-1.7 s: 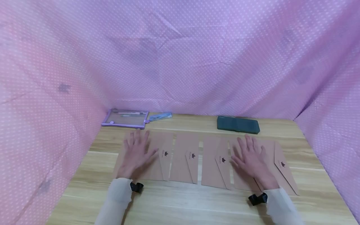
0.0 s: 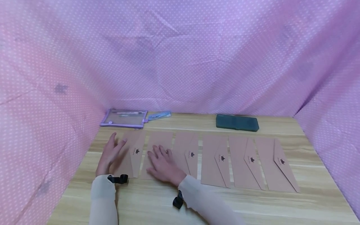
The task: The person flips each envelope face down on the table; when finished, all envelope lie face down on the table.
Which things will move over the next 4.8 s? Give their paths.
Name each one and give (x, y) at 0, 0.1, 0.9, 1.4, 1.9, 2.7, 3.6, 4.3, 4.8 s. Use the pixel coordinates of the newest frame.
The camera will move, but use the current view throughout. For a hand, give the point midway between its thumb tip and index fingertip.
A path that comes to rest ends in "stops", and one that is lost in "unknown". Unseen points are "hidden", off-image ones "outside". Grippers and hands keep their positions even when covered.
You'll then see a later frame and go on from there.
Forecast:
left hand: (117, 136) (117, 136) (109, 136) (108, 136) (103, 138) (106, 141) (107, 137) (111, 135) (114, 135)
right hand: (145, 161) (143, 162) (131, 166) (131, 168) (130, 168) (131, 168) (125, 165) (121, 160) (120, 156)

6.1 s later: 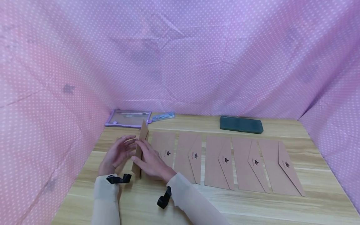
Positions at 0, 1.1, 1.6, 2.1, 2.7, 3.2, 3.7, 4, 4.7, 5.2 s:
brown paper envelope: (141, 149) (145, 149) (148, 149) (150, 148) (148, 148) (142, 149) (137, 151) (135, 152) (132, 154) (131, 156)
left hand: (127, 138) (130, 139) (130, 139) (130, 139) (128, 139) (124, 139) (119, 140) stops
right hand: (131, 149) (140, 147) (148, 147) (154, 148) (155, 150) (149, 152) (146, 154) (142, 156) (140, 157) (139, 158)

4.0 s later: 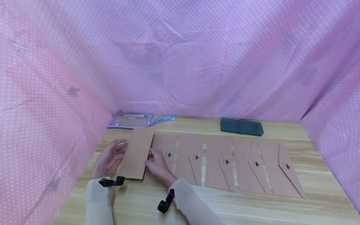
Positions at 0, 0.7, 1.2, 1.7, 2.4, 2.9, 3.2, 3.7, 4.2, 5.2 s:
left hand: (120, 141) (120, 141) (120, 143) (119, 143) (120, 144) (121, 144) (120, 144) (120, 141) (130, 139) (141, 140)
right hand: (144, 157) (142, 158) (141, 159) (140, 161) (138, 162) (138, 162) (139, 159) (146, 156) (155, 152) (166, 157)

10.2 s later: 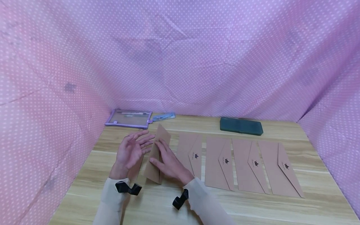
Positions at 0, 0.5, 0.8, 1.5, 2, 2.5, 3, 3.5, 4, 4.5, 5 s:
brown paper envelope: (157, 154) (158, 154) (157, 154) (162, 154) (164, 155) (167, 155) (169, 156) (170, 156) (169, 155) (164, 155) (162, 155)
left hand: (139, 134) (140, 134) (141, 134) (146, 137) (148, 138) (148, 140) (148, 140) (150, 141) (151, 142) (147, 140) (144, 139)
right hand: (150, 150) (151, 150) (152, 149) (159, 147) (163, 146) (167, 147) (170, 149) (174, 148) (174, 147) (173, 149) (171, 151)

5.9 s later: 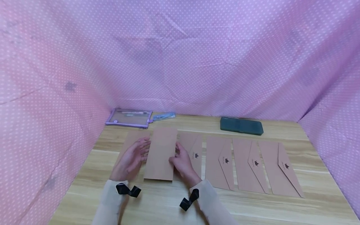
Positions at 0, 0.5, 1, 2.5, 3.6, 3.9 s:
left hand: (144, 140) (141, 141) (141, 141) (139, 142) (135, 140) (136, 137)
right hand: (172, 152) (167, 152) (164, 152) (169, 151) (173, 149) (179, 149)

